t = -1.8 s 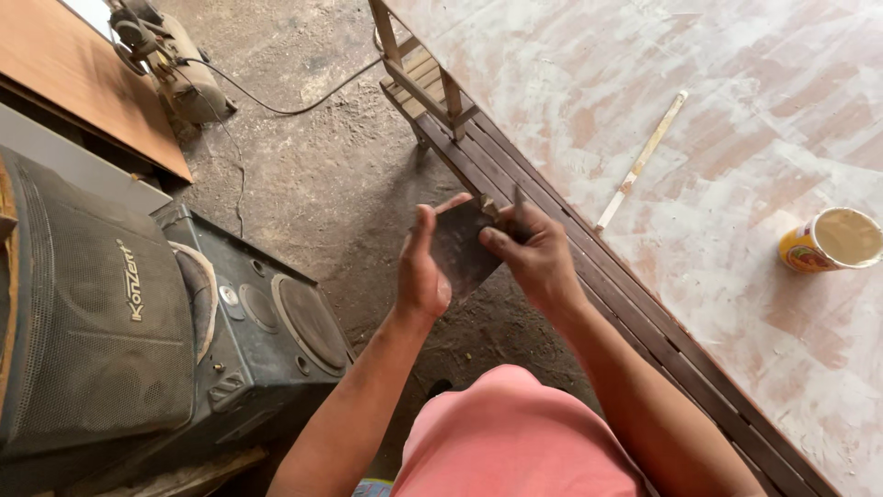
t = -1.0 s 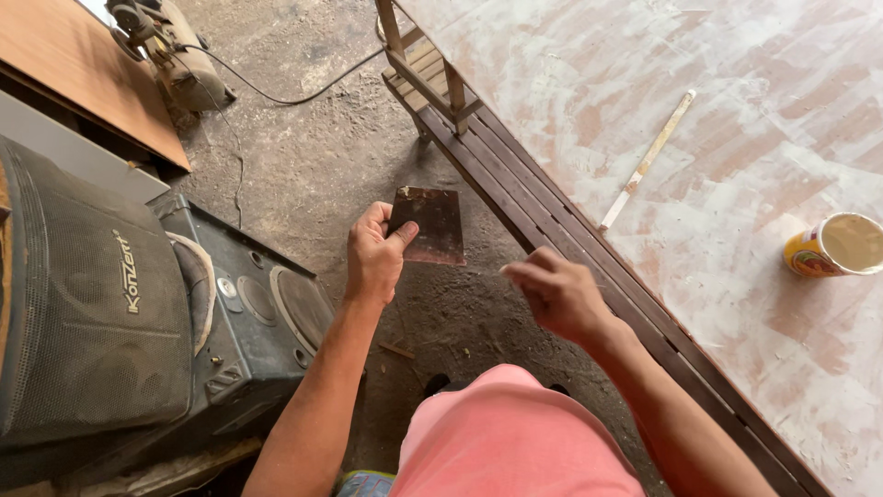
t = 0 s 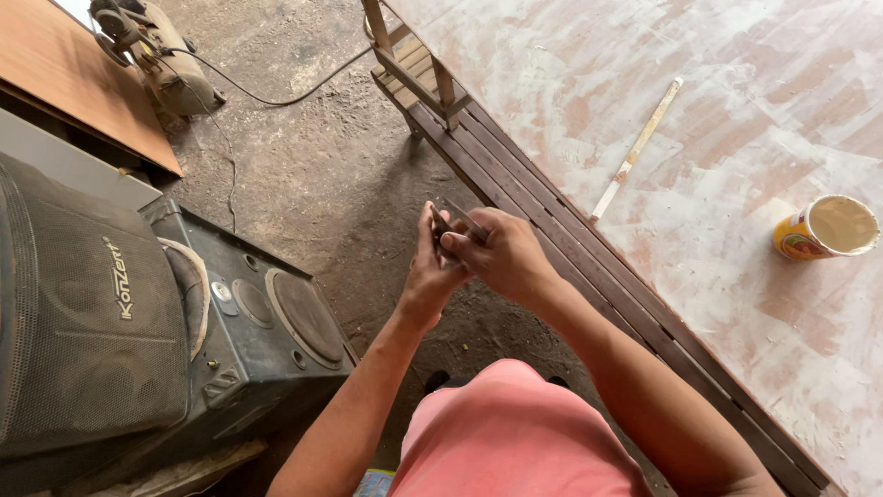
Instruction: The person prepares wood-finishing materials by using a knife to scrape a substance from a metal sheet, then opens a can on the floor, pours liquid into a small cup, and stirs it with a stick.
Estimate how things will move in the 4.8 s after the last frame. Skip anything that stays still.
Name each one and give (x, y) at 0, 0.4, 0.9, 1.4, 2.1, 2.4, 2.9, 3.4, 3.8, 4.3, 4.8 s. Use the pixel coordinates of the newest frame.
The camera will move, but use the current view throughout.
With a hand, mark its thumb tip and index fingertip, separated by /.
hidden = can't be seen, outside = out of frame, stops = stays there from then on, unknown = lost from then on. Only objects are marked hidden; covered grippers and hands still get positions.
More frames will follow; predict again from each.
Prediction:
metal scraper sheet: (440, 232) (418, 252) (411, 257) (418, 250) (429, 243) (428, 238) (428, 238) (426, 238) (430, 242) (425, 236) (434, 235)
knife: (462, 221) (480, 235) (453, 261) (427, 287) (430, 274) (430, 275) (435, 255) (452, 228) (441, 254) (439, 259) (453, 239)
left hand: (477, 261)/(424, 204) (395, 234)/(417, 209) (383, 238)/(407, 216) (386, 227)/(415, 210) (391, 219)/(421, 206) (385, 222)/(422, 208) (381, 215)/(421, 201) (382, 216)/(424, 200) (382, 220)/(427, 203) (369, 215)/(419, 196) (381, 211)/(433, 192)
right hand: (454, 239)/(465, 232) (498, 255)/(486, 238) (486, 280)/(461, 252) (462, 300)/(436, 269) (463, 291)/(435, 262) (468, 294)/(440, 262) (468, 284)/(444, 250) (474, 280)/(450, 251) (471, 272)/(451, 237) (471, 283)/(450, 247) (479, 283)/(458, 249)

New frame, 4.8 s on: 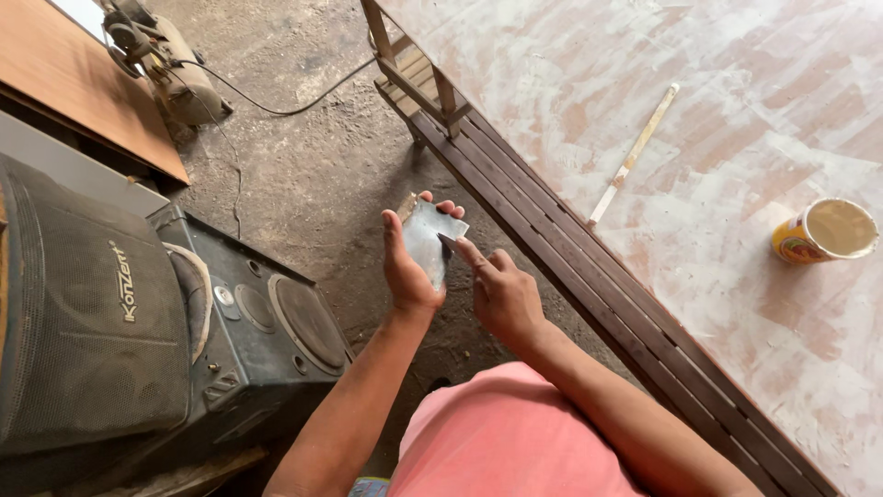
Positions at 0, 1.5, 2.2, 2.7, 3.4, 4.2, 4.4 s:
metal scraper sheet: (429, 237) (426, 245) (434, 260) (444, 267) (422, 231) (416, 228) (407, 226)
knife: (448, 242) (489, 233) (463, 252) (509, 237) (472, 233) (435, 267) (426, 279)
left hand: (377, 214)/(428, 196) (392, 226)/(409, 203) (414, 242)/(424, 238) (427, 250)/(435, 252) (378, 208)/(411, 172) (350, 204)/(414, 167) (342, 211)/(400, 164)
right hand: (474, 285)/(454, 251) (509, 261)/(491, 228) (495, 264)/(481, 247) (514, 254)/(511, 236) (484, 253)/(481, 242) (476, 289)/(446, 254) (460, 302)/(437, 272)

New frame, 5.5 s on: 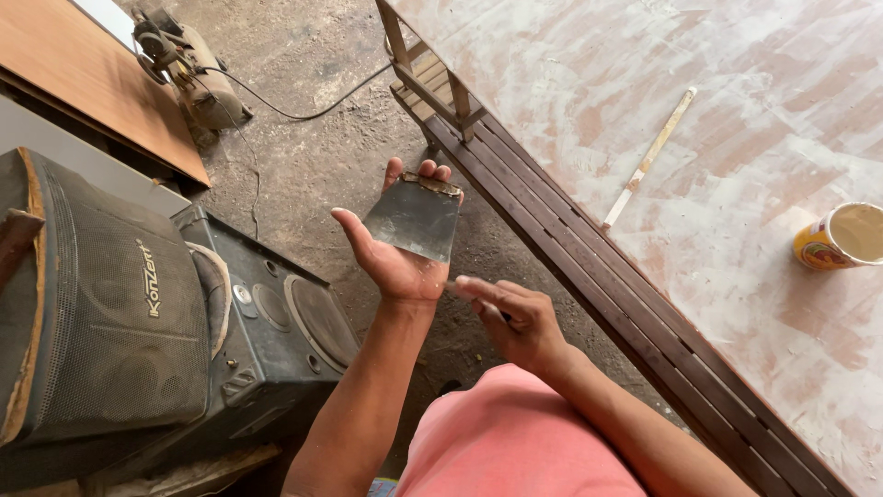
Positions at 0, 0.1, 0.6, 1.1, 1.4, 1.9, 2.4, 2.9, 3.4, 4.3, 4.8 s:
metal scraper sheet: (415, 218) (419, 221) (428, 225) (434, 224) (429, 219) (429, 217) (426, 215) (431, 214) (431, 213) (434, 228) (492, 289)
knife: (457, 289) (457, 287) (468, 279) (465, 289) (470, 286) (458, 278) (455, 273) (455, 271) (463, 275) (470, 277) (533, 269)
left hand: (328, 211)/(397, 161) (331, 211)/(403, 161) (339, 211)/(416, 166) (346, 208)/(420, 162) (344, 211)/(405, 154) (350, 212)/(401, 154) (348, 220)/(390, 154) (365, 229)/(388, 152) (354, 220)/(393, 153) (348, 212)/(423, 165) (490, 256)/(482, 272)
right hand: (479, 302)/(464, 276) (479, 305)/(463, 278) (495, 291)/(476, 265) (500, 299)/(481, 272) (501, 300)/(481, 268) (491, 301)/(469, 270) (481, 305)/(466, 272) (488, 304)/(468, 266) (500, 301)/(476, 267) (499, 296)/(481, 271) (512, 292)/(512, 278)

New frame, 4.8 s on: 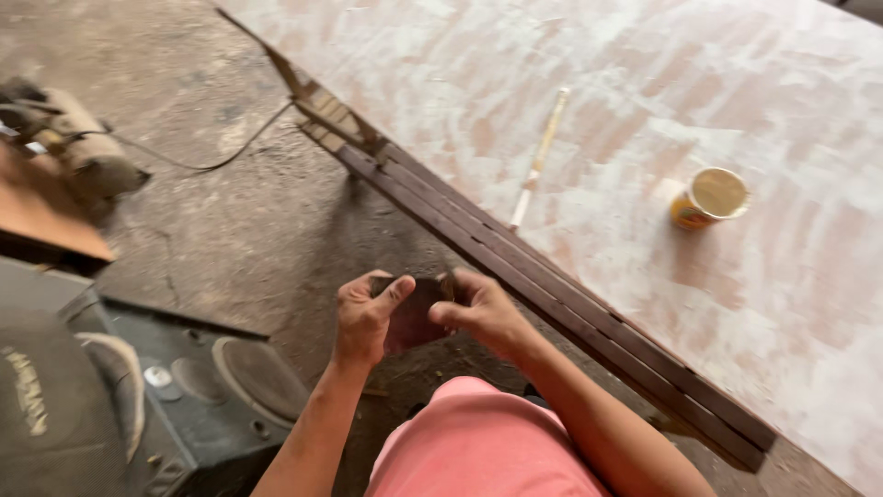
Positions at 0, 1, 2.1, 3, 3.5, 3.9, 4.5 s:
metal scraper sheet: (414, 312) (633, 230) (581, 107) (639, 285) (752, 466) outside outside
knife: (450, 284) (651, 229) hidden (678, 311) outside outside outside
wooden stick: (539, 159) (539, 159) (452, 107) (537, 128) (826, 178) (827, 144) (808, 161)
small yellow cup: (709, 199) (709, 199) (709, 199) (709, 199) (709, 199) (709, 199) (727, 198)
left hand: (405, 281)/(401, 298) (475, 261)/(461, 243) (433, 175)/(433, 182) (474, 185)/(473, 188) (715, 236)/(715, 161) (759, 189)/(719, 150) (739, 228)/(704, 172)
right hand: (432, 311)/(433, 297) (645, 232)/(655, 230) (609, 118)/(614, 125) (650, 292)/(644, 302) (769, 491)/(763, 492) outside outside

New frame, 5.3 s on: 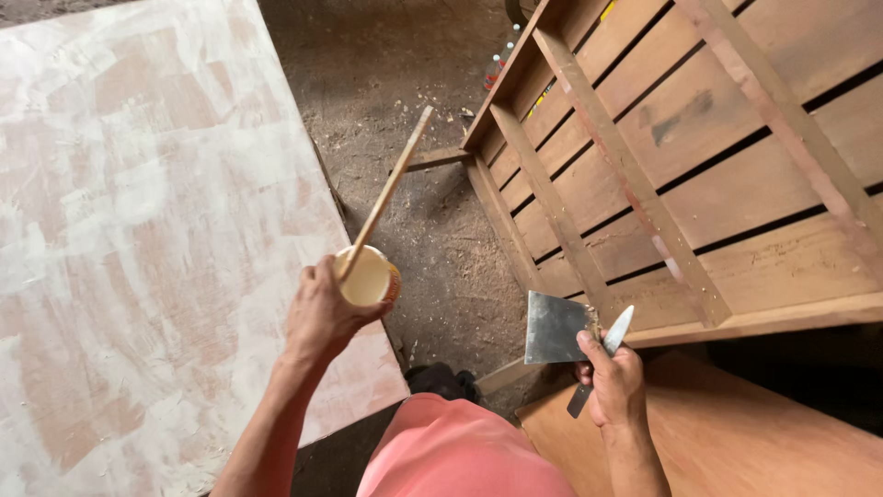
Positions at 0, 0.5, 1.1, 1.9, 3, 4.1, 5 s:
metal scraper sheet: (559, 329) (582, 267) (524, 98) outside (454, 7) (416, 89) (413, 147)
knife: (606, 353) (627, 280) (562, 91) outside (464, 19) (405, 93) (417, 158)
wooden stick: (385, 193) (418, 142) outside outside outside (447, 59) (444, 105)
small yellow cup: (366, 279) (386, 221) (390, 97) outside outside (433, 50) (453, 128)
left hand: (392, 311)/(334, 258) (410, 243)/(358, 198) (412, 106)/(363, 72) outside outside (426, 32)/(455, 44) (436, 98)/(443, 99)
right hand: (584, 334)/(583, 340) (605, 260)/(603, 266) (538, 76)/(541, 82) outside outside (420, 73)/(415, 75) (414, 141)/(413, 146)

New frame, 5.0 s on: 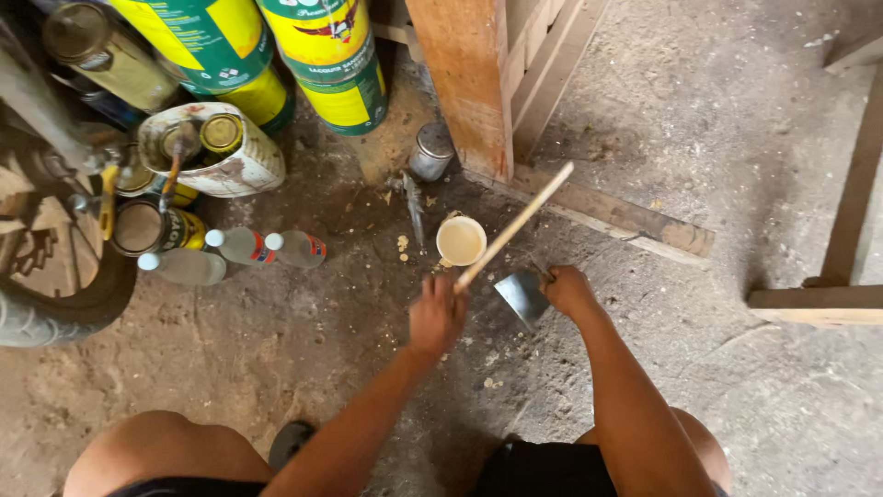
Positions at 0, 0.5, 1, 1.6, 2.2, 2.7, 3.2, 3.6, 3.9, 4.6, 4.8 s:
knife: (542, 269) (571, 296) stops
wooden stick: (515, 225) (541, 297) (294, 279) stops
white plastic tub with cans and brush: (211, 149) (211, 149) (211, 149) (211, 149) (276, 131) (263, 122) stops
clear bottle with white cap: (183, 266) (183, 266) (183, 266) (183, 266) (183, 266) (163, 266) (255, 244) (279, 194) stops
clear bottle with white cap: (241, 246) (241, 246) (241, 246) (241, 246) (241, 246) (241, 246) (241, 246) (241, 246) (226, 240) (233, 196) (233, 196)
clear bottle with white cap: (297, 248) (297, 248) (297, 248) (297, 248) (297, 248) (297, 248) (333, 192) (322, 178) (290, 179) stops
left hand: (461, 290)/(450, 279) (500, 317)/(497, 302) (214, 301)/(186, 290) (188, 294)/(154, 288) (203, 283)/(152, 276) (188, 273)/(147, 264) (282, 263)/(252, 234) (311, 235)/(281, 213) (261, 248)/(204, 238) (183, 222)/(147, 209) (124, 209)/(77, 214)
right hand: (541, 284)/(545, 282) (532, 213)/(556, 226) (435, 257)/(427, 226) (235, 145)/(265, 163) (327, 122)/(335, 125) (283, 234)/(313, 196) (321, 197)/(347, 173) (322, 195)/(348, 163) (290, 263)/(308, 233) (281, 287)/(278, 268) (270, 276)/(267, 260)

